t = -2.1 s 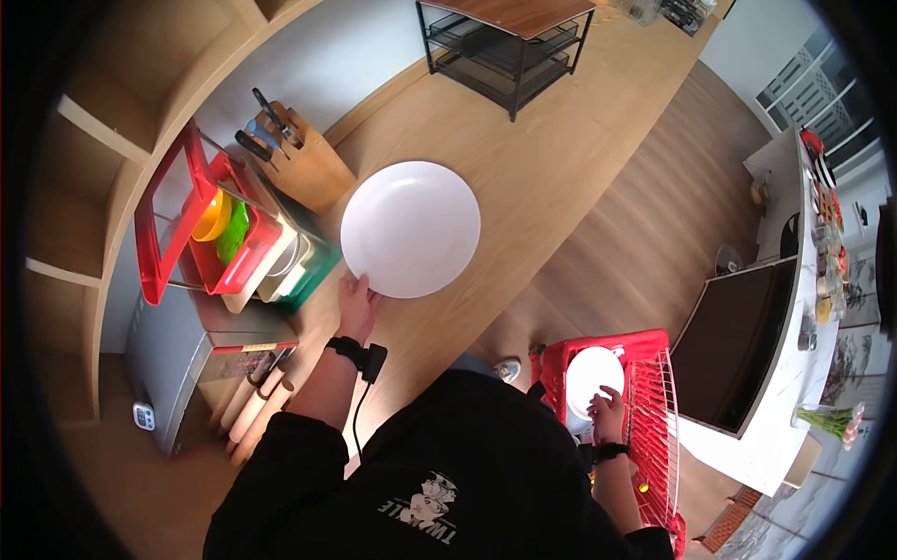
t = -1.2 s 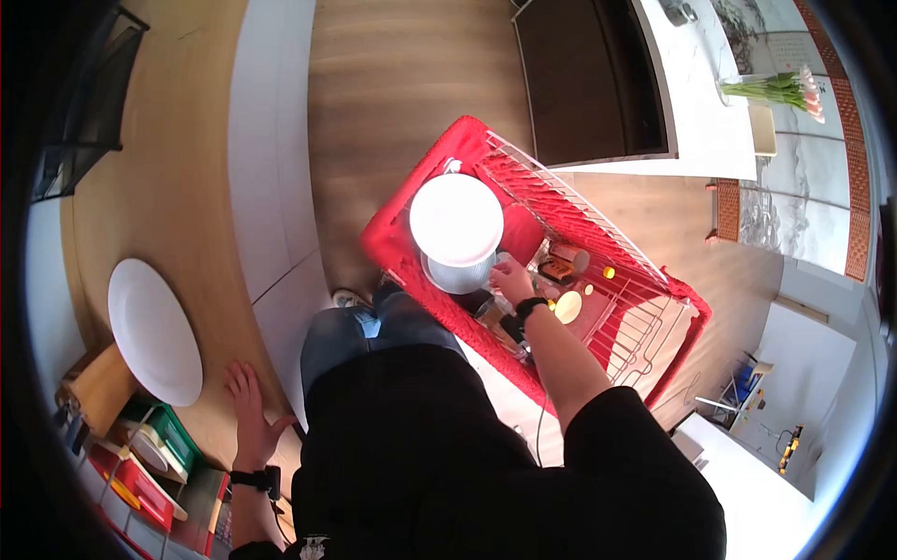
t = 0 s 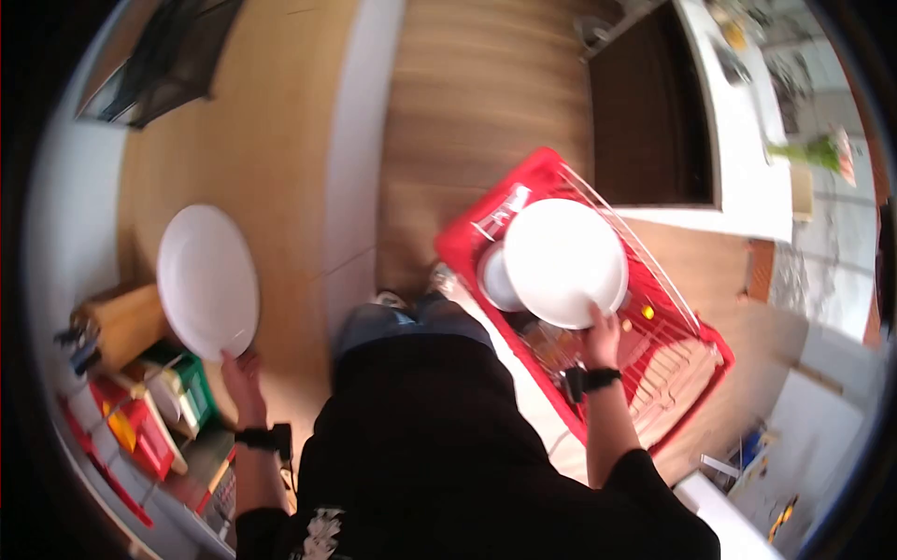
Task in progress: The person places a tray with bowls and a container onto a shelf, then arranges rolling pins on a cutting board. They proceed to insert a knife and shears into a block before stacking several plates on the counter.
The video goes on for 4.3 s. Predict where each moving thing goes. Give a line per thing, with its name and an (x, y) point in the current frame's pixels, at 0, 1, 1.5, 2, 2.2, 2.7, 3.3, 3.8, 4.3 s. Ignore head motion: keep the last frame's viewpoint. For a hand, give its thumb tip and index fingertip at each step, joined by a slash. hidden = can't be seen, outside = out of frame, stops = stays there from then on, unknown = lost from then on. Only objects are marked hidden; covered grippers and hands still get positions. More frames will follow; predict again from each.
medium white flat plate: (565, 262) (213, 286) stops
gray ribbed plate: (495, 277) (495, 277) (495, 277) (495, 277) (495, 277) (495, 277) (515, 276) (514, 276) (550, 267)
left hand: (224, 351)/(235, 345) (218, 356)/(224, 342) (220, 356)/(227, 341) (216, 354)/(223, 341) (214, 355)/(222, 342) (305, 392)/(286, 340) (311, 395)/(289, 337) (313, 391)/(290, 337) (304, 388)/(287, 333)
right hand: (594, 306)/(593, 298) (231, 278)/(237, 276) (235, 290)/(229, 241) (244, 307)/(231, 268) (246, 302)/(230, 269) (570, 272)/(580, 264) (530, 288)/(543, 286) (533, 287)/(550, 283) (573, 288)/(574, 281)

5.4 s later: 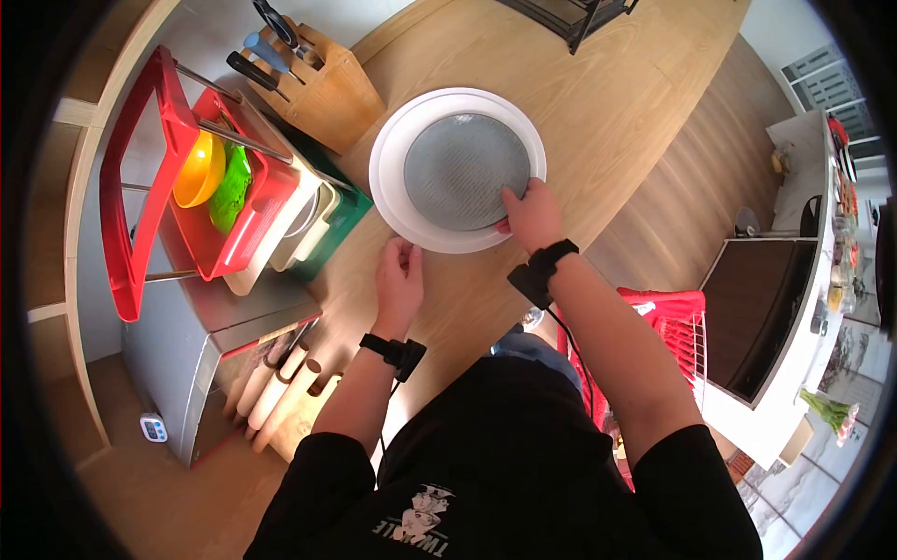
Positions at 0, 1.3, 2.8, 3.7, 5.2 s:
gray ribbed plate: (467, 172) (427, 165) stops
small white plate: (637, 348) (637, 348) (639, 346) (733, 356) (398, 390)
stack of white swirl-rimmed plates: (607, 342) (607, 342) (604, 355) (684, 362) (388, 345)
left hand: (418, 248)/(411, 245) (496, 355)/(504, 293) unknown
right hand: (503, 190)/(514, 195) (615, 374)/(622, 376) (615, 370)/(614, 367) (689, 395)/(686, 376) (497, 320)/(525, 308)

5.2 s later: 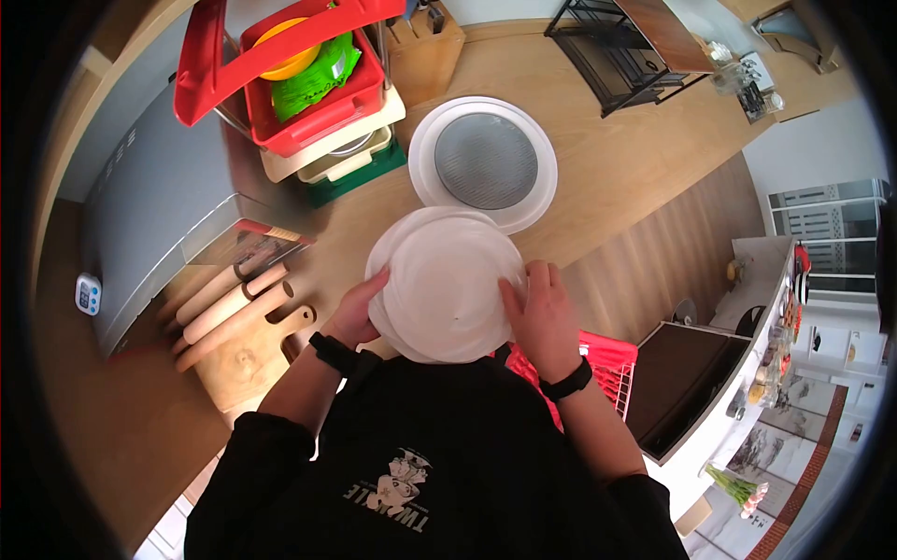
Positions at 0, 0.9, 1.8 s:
small white plate: (455, 287) (494, 163) (486, 160)
stack of white swirl-rimmed plates: (392, 280) (414, 284) (414, 282)
left hand: (384, 267)/(414, 260) (356, 277)/(385, 272) (358, 276)/(383, 268)
right hand: (508, 280)/(531, 278) (524, 182)/(525, 180) (512, 191)/(527, 210)

